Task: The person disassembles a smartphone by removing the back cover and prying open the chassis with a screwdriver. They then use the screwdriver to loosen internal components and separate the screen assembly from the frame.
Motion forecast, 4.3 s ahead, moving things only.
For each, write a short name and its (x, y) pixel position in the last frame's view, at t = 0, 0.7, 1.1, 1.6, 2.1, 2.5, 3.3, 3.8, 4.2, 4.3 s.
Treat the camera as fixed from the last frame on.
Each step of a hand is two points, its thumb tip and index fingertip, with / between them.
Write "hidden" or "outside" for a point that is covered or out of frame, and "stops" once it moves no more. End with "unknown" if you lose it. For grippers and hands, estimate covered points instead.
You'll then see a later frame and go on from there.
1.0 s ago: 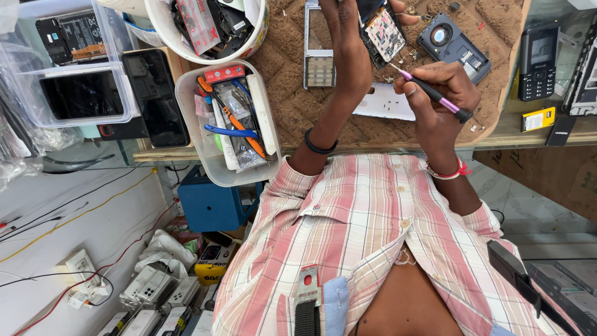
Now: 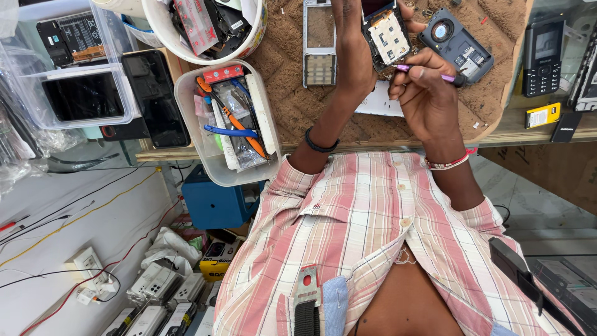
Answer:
purple and black screwdriver: (429, 74) (436, 79) (446, 89) (431, 89) (460, 72) (471, 57) (466, 41) (445, 48) (450, 86) (454, 85)
black phone chassis with circuit board: (385, 35) (382, 34) (384, 32) (398, 37) (401, 41) (404, 41) (402, 39) (397, 43) (402, 56) (401, 58)
phone screen with silver back: (375, 5) (376, 5) outside outside outside outside outside outside outside outside
left hand: (353, 0)/outside outside/(390, 2) outside outside outside outside outside outside (384, 10)/outside (385, 11)/outside
right hand: (417, 68)/(412, 64) (425, 73)/(423, 69) (426, 77)/(438, 72) (407, 76)/(409, 71) (443, 47)/(452, 52) (454, 33)/(462, 36) (454, 15)/(456, 19) (411, 36)/(446, 33) (428, 60)/(453, 77) (425, 59)/(459, 71)

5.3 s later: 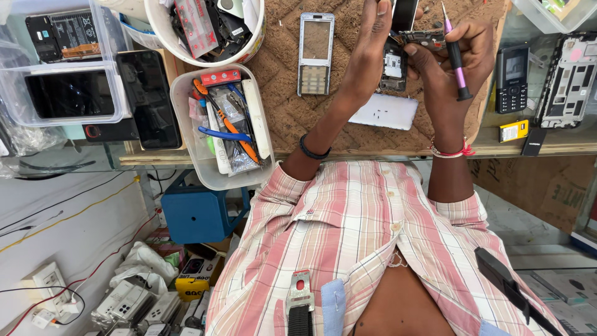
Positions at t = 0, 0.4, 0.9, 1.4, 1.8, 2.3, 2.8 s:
purple and black screwdriver: (453, 52) (457, 52) (452, 84) (489, 43) (499, 53) (501, 77) (481, 102)
black phone chassis with circuit board: (395, 56) (395, 55) (391, 54) (423, 46) (425, 35) (416, 50) (396, 53)
phone screen with silver back: (404, 14) (405, 14) (412, 16) (440, 33) (448, 46) (452, 66) (434, 92)
left hand: (381, 17)/outside (386, 12)/outside (386, 22)/outside (433, 68)/(438, 10) (415, 54)/outside (403, 91)/(423, 22) (381, 99)/(399, 27)
right hand: (412, 47)/(449, 44) (415, 45)/(452, 45) (418, 95)/(448, 61) (449, 46)/(487, 28) (462, 54)/(499, 35) (462, 87)/(510, 58) (428, 115)/(490, 84)

